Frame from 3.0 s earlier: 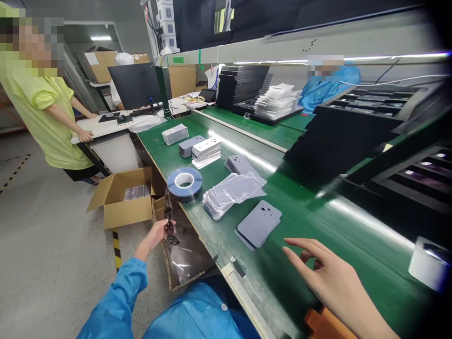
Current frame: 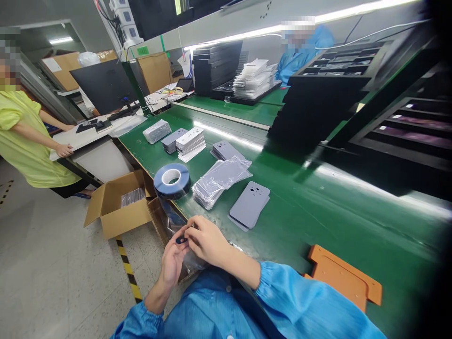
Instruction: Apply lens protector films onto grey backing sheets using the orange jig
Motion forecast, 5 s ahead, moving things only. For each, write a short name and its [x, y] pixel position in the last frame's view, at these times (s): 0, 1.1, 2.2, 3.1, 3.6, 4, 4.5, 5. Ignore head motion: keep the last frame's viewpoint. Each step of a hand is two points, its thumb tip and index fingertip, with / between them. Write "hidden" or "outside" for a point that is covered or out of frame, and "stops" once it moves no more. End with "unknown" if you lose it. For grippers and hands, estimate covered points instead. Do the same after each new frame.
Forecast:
clear carrier strip of lens films: [174, 226] hidden hidden hidden hidden hidden [247, 254] [247, 254]
round black lens protector film: [182, 239] [350, 277] [361, 289] [362, 290] [363, 292] [356, 289] stops
grey backing sheet: [250, 204] [250, 204] [250, 204] [250, 204] [250, 204] [251, 203] [268, 221] [290, 250]
right hand: [190, 238]/[186, 240] [364, 285]/[368, 267] [374, 301]/[383, 273] [385, 303]/[394, 277] [394, 311]/[397, 277] [410, 301]/[399, 285] [406, 290]/[387, 279] [360, 272]/[341, 252]

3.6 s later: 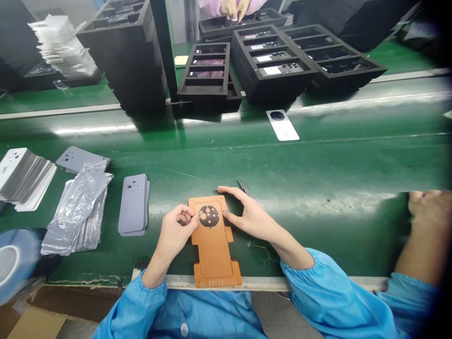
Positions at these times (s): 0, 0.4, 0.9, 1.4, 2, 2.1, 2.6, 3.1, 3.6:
grey backing sheet: [133, 202] [134, 202] [148, 212] [170, 225] [210, 242] [210, 242] [211, 241] [204, 230] [200, 232]
left hand: [196, 218]/[193, 219] [151, 223]/[141, 209] [136, 243]/[139, 231] [158, 251]/[168, 241] [219, 285]/[221, 260] [217, 281]/[223, 259] [218, 283]/[225, 260] [222, 282]/[226, 261] [217, 287]/[221, 259]
right hand: [225, 211]/[218, 188] [224, 200]/[222, 191] [216, 199]/[215, 194] [193, 212]/[190, 198] [217, 222]/[202, 202] [219, 219]/[204, 203] [217, 218]/[208, 202] [192, 253]/[196, 217] [211, 241]/[211, 215]

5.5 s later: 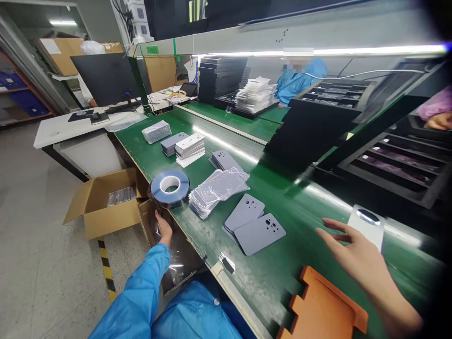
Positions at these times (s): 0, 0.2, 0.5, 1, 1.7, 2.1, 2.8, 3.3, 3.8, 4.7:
clear carrier strip of lens films: [157, 218] [157, 218] [146, 223] [163, 230] [194, 261] hidden hidden hidden hidden hidden
round black lens protector film: hidden hidden [160, 237] [168, 242] [224, 265] [340, 310] [347, 314] [347, 315] [346, 316] [347, 312]
left hand: [165, 209]/[163, 207] [160, 214]/[160, 212] [153, 223]/[156, 222] [170, 232]/[171, 237] [176, 254]/[176, 282] [301, 295]/[293, 296] [334, 301]/[316, 286] [335, 302]/[314, 285] [330, 300]/[312, 285] [324, 299]/[312, 286]
right hand: [316, 228]/[319, 224] [298, 241]/[295, 232] [241, 246]/[237, 237] [175, 252]/[167, 242] [234, 274]/[227, 274] [367, 338]/[348, 326] outside/[359, 328] outside/[363, 333] outside/[360, 333] outside/[364, 327]

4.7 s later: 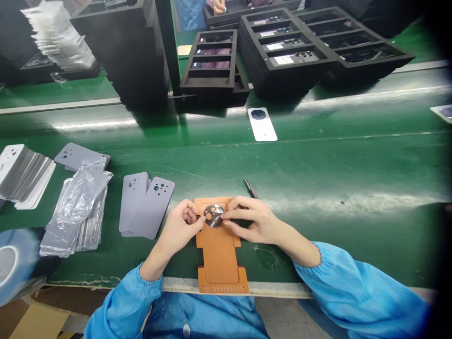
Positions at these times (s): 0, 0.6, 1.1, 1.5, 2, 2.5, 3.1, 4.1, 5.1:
left hand: [205, 218]/[196, 216] [204, 219]/[195, 216] [204, 219]/[197, 218] [203, 220]/[199, 218] [201, 220]/[199, 218] [203, 218]/[199, 218] [203, 220]/[199, 218] [165, 234]/[170, 229] [201, 221]/[193, 223]
right hand: [228, 221]/[220, 220] [222, 208]/[218, 200] [218, 217]/[215, 209] [221, 214]/[217, 206] [222, 216]/[214, 203] [223, 217]/[214, 203] [227, 214]/[225, 193] [215, 207]/[219, 191] [218, 210]/[219, 194]

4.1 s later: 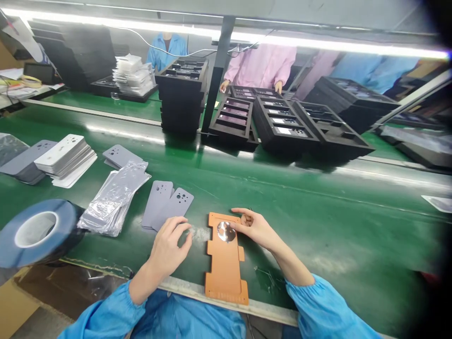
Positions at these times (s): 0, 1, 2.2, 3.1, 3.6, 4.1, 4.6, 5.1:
left hand: [189, 233]/[193, 230] [216, 231]/[210, 231] stops

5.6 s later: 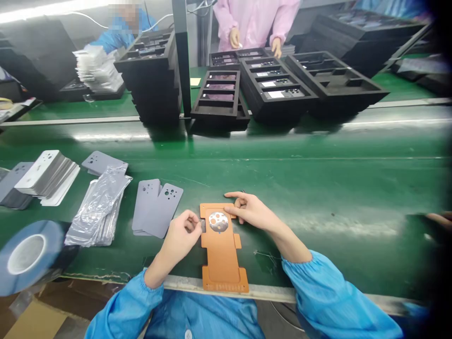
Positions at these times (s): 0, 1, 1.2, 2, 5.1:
grey backing sheet: [165, 209] [174, 258] [209, 261] [214, 246] [137, 191]
left hand: [196, 223]/[196, 225] [154, 289]/[163, 275] [207, 281]/[215, 269] [230, 287]/[226, 259] [46, 326]/[90, 296]
right hand: [224, 207]/[223, 197] [200, 220]/[197, 218] [218, 210]/[213, 206] [217, 237]/[211, 220] [65, 320]/[54, 318]

